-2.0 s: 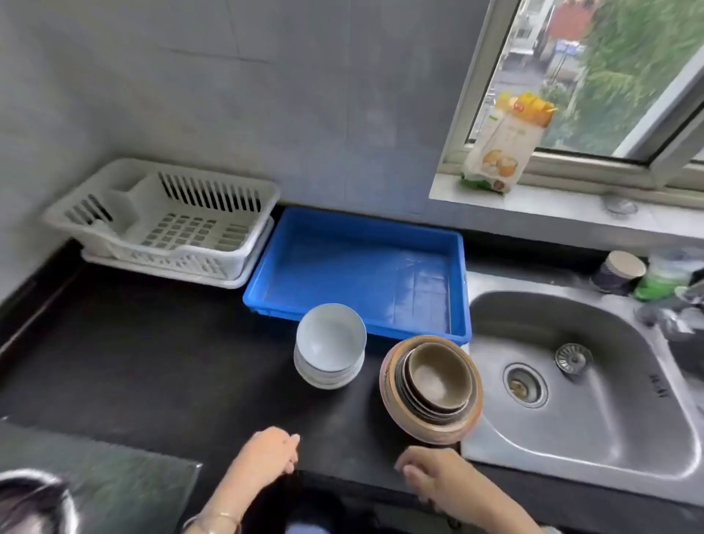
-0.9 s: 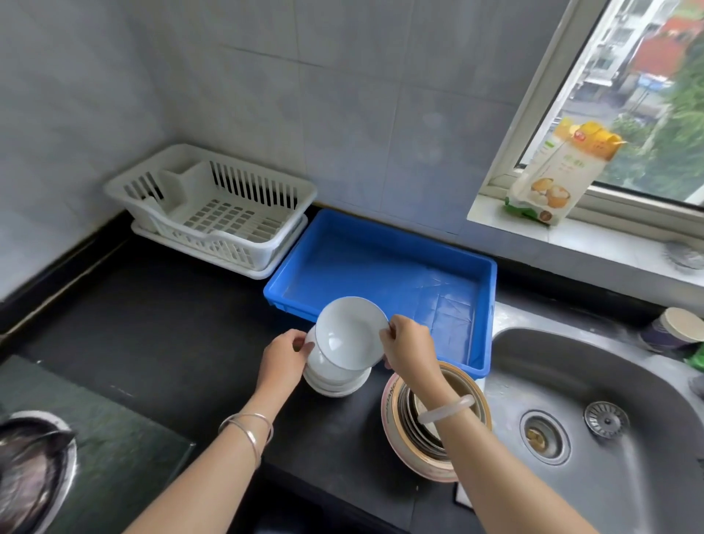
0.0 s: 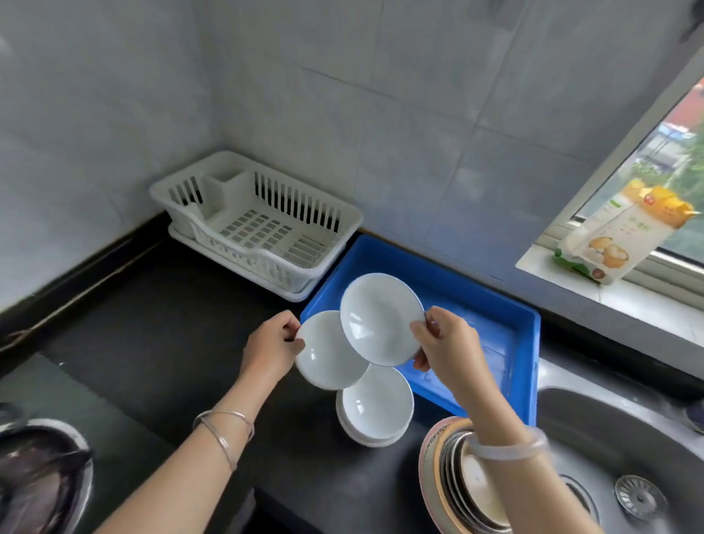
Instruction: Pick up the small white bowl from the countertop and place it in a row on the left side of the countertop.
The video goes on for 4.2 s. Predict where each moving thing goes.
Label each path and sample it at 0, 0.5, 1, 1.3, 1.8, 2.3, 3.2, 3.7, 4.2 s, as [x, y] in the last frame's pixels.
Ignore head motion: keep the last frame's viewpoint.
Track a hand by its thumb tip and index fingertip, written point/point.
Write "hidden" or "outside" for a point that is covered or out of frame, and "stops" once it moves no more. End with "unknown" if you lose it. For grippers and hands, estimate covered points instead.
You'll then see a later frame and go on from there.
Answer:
small white bowl: [382, 319] [245, 288] [179, 278] [172, 277] [166, 271] [147, 257] [141, 255] stops
small white bowl: [330, 350] [182, 320] [115, 312] [108, 309] [100, 302] [90, 292] stops
left hand: [299, 338]/[300, 338] [149, 333]/[145, 327] [91, 330]/[84, 328] [89, 329]/[77, 326] [96, 316]/[77, 316] [88, 307]/[69, 308] [114, 317]/[104, 313] [302, 361]/[307, 353] [343, 396]/[343, 374]
right hand: [419, 326]/[427, 341] [275, 287]/[270, 290] [205, 275]/[199, 277] [197, 275]/[193, 278] [180, 280]/[193, 274] [165, 265]/[174, 262] [176, 262]/[172, 267] [350, 337]/[344, 343] [406, 390]/[413, 386]

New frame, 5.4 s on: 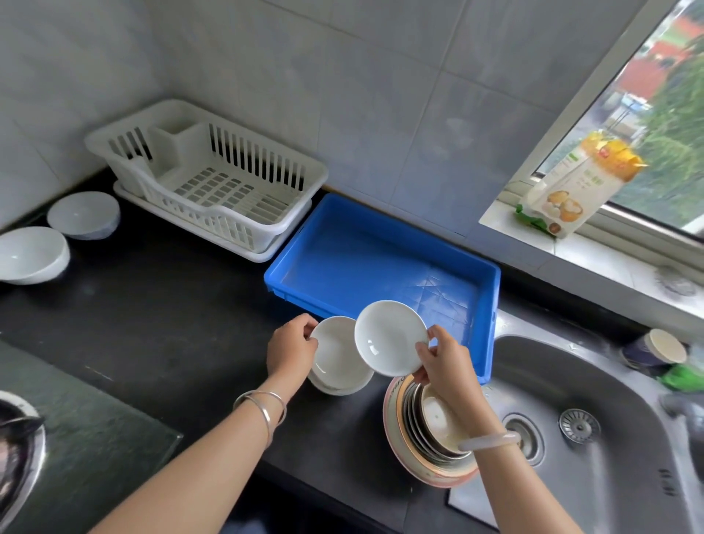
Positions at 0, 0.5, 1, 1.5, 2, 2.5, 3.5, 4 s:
small white bowl: [391, 338] [336, 293] [205, 272] [167, 258] [162, 260] [143, 245] [131, 238] [131, 238]
small white bowl: [338, 352] [272, 313] [136, 310] [90, 297] [88, 297] [77, 284] stops
left hand: [311, 336]/[318, 329] [240, 313]/[241, 300] [100, 332]/[95, 319] [67, 322]/[55, 313] [68, 321]/[55, 320] [66, 306]/[55, 305] [69, 310]/[53, 304] [201, 333]/[210, 327]
right hand: [422, 343]/[420, 342] [369, 301]/[367, 302] [238, 273]/[238, 267] [198, 262]/[196, 259] [185, 266]/[196, 262] [165, 259]/[178, 249] [158, 244]/[164, 243] [289, 290]/[280, 298]

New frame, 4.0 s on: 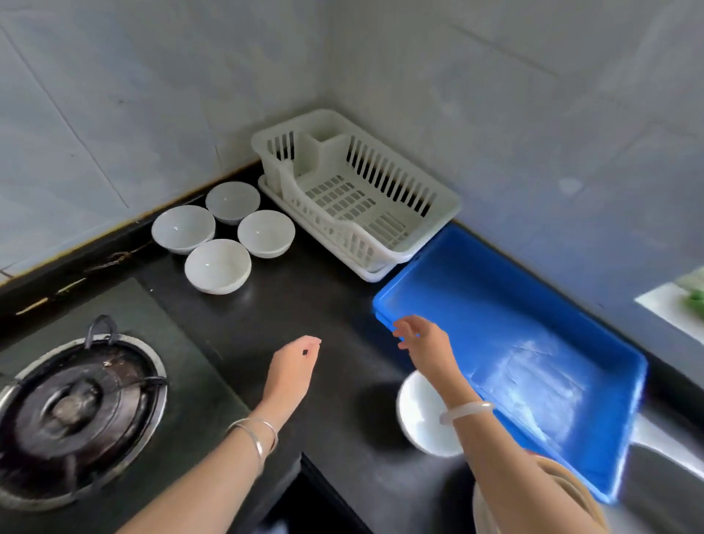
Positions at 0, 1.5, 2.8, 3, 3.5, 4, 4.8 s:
small white bowl: [429, 415] [468, 403] [316, 288] [318, 286] [315, 284] [306, 271] [305, 271]
larger white bowl: hidden [420, 416] [251, 317] [251, 315] [250, 315] stops
left hand: [311, 344]/[318, 339] [406, 408]/[400, 386] [228, 338]/[221, 328] [229, 337]/[220, 326] [227, 335]/[221, 331] [230, 333]/[225, 330] [248, 354]/[237, 348]
right hand: [403, 326]/[392, 331] [512, 410]/[509, 404] [345, 296]/[344, 290] [343, 296]/[344, 290] [334, 303]/[343, 291] [324, 291]/[331, 280] [343, 296]/[337, 294]

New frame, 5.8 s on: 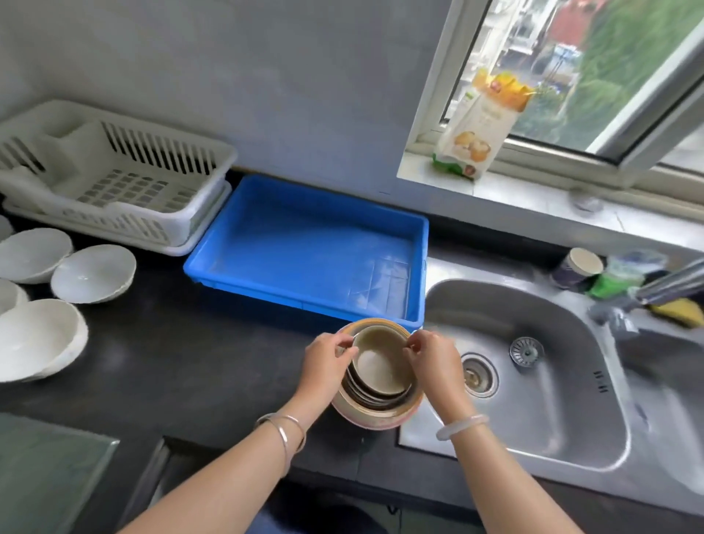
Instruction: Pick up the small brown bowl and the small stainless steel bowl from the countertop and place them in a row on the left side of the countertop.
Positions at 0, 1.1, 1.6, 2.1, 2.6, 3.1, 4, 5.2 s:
small brown bowl: [382, 360] [421, 343] [348, 296] [195, 302] [155, 306] [145, 305] stops
small brown bowl: hidden [376, 360] [292, 317] [142, 362] [116, 370] [122, 368] [106, 366] [106, 366]
left hand: [355, 343]/[352, 334] [353, 335]/[353, 346] [251, 317]/[254, 322] [92, 389]/[100, 388] [64, 402]/[72, 399] [66, 396]/[75, 393] [110, 369]/[117, 350] [344, 342]/[350, 333]
right hand: [407, 346]/[408, 345] [446, 341]/[447, 341] [381, 296]/[379, 291] [231, 300]/[229, 295] [189, 304]/[189, 296] [178, 302]/[179, 297] [234, 292]/[225, 301] [423, 344]/[426, 351]

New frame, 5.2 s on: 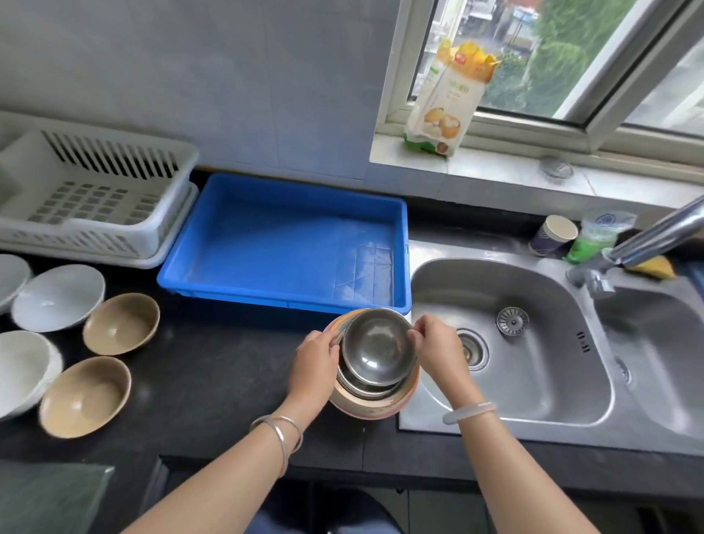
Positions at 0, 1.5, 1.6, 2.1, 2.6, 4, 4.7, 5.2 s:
small stainless steel bowl: [378, 347] [323, 309] [296, 310] [203, 334] [190, 334] stops
stainless steel bowl: [357, 381] [268, 344] [243, 357] [177, 411] [170, 410] [159, 413] stops
left hand: [334, 338]/[339, 328] [224, 345]/[225, 348] [196, 366]/[197, 369] [128, 431]/[127, 435] [120, 430]/[119, 432] [286, 348]/[287, 340] [337, 353]/[334, 331] [336, 353]/[334, 336]
right hand: [412, 330]/[416, 336] [357, 302]/[354, 300] [331, 305]/[326, 305] [245, 321]/[236, 329] [225, 325]/[223, 323] [387, 332]/[383, 332] [397, 348]/[404, 339] [411, 338]/[409, 334]

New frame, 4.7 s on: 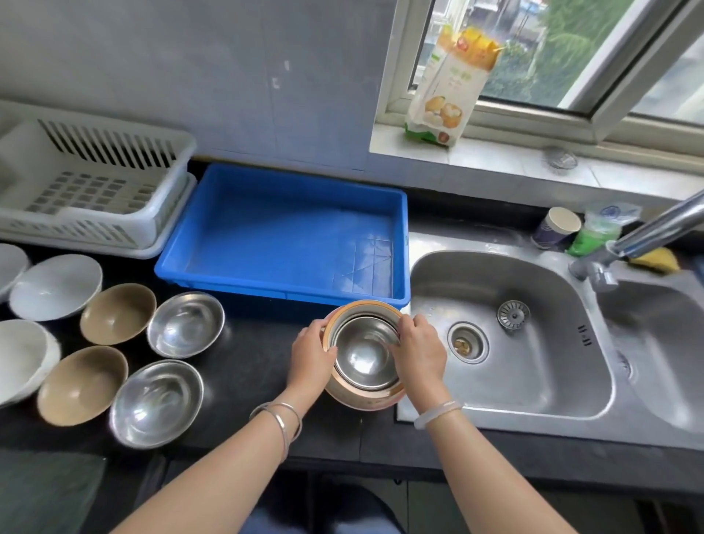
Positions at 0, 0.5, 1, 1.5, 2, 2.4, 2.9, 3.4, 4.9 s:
small stainless steel bowl: [366, 351] [371, 346] [387, 336] [402, 335] [404, 312] [314, 312] [251, 330] [253, 334] [252, 326]
stainless steel bowl: hidden hidden [355, 363] [360, 356] [355, 337] [279, 366] [244, 405] [247, 409] [252, 409]
left hand: [334, 343]/[332, 322] [334, 344]/[332, 327] [339, 347]/[334, 327] [337, 330]/[335, 329] [323, 311]/[324, 317] [234, 360]/[233, 360] [199, 397]/[201, 397] [206, 387]/[212, 389] [249, 344]/[257, 332]
right hand: [395, 340]/[403, 330] [410, 329]/[407, 325] [421, 327]/[418, 332] [433, 333]/[426, 341] [434, 306]/[428, 313] [348, 302]/[344, 308] [293, 316]/[290, 321] [294, 321]/[290, 325] [354, 307]/[346, 297]

